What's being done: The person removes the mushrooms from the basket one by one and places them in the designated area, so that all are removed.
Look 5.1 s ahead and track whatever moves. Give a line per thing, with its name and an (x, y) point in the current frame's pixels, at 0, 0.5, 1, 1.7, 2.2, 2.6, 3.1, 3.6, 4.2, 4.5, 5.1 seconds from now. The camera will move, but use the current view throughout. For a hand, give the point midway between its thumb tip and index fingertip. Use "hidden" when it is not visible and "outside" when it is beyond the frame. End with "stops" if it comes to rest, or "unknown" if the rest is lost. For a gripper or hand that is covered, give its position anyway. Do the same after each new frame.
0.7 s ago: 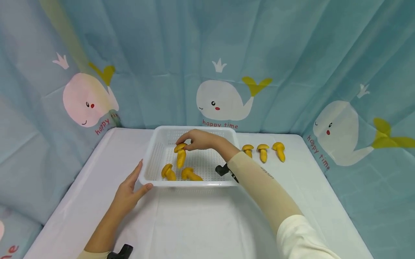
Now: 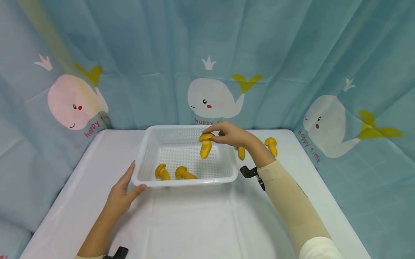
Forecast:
yellow mushroom: (206, 145) (242, 150) (251, 157) (254, 162) (254, 169) stops
right hand: (202, 138) (232, 142) (246, 151) (248, 158) (246, 163) (245, 165) (245, 166) (248, 165) (248, 155) (244, 143) (210, 134)

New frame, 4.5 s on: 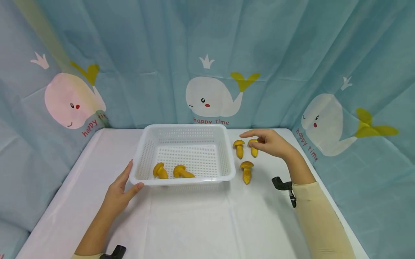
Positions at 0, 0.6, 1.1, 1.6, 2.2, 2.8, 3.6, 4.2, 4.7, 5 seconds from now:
yellow mushroom: (183, 173) (183, 173) (183, 173) (183, 173) (183, 173) (183, 173) (182, 169) (183, 152) (192, 148) (197, 146)
right hand: (242, 142) (207, 132) (179, 133) (167, 147) (165, 161) (169, 168) (170, 166) (173, 148) (183, 141) (190, 139)

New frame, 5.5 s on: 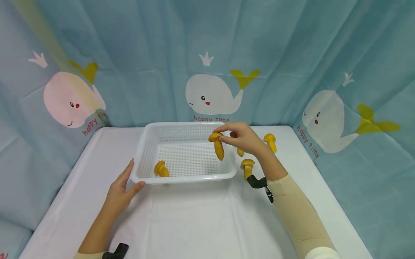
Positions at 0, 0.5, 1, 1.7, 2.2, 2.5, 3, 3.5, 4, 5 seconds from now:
yellow mushroom: (218, 145) (245, 154) (259, 160) (266, 163) stops
right hand: (212, 136) (242, 146) (257, 152) (261, 156) (260, 158) (259, 158) (259, 157) (259, 158) (262, 156) (240, 123)

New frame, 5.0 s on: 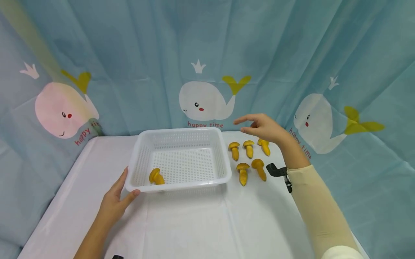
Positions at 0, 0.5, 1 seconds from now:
right hand: (234, 127) (194, 125) (168, 133)

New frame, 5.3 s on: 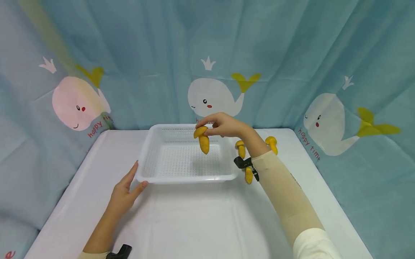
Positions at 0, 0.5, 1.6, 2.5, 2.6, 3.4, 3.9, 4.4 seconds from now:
yellow mushroom: (203, 140) (227, 138) (271, 154) (284, 164) (283, 165) (285, 168) stops
right hand: (194, 131) (220, 129) (268, 146) (280, 156) (279, 158) (282, 161) stops

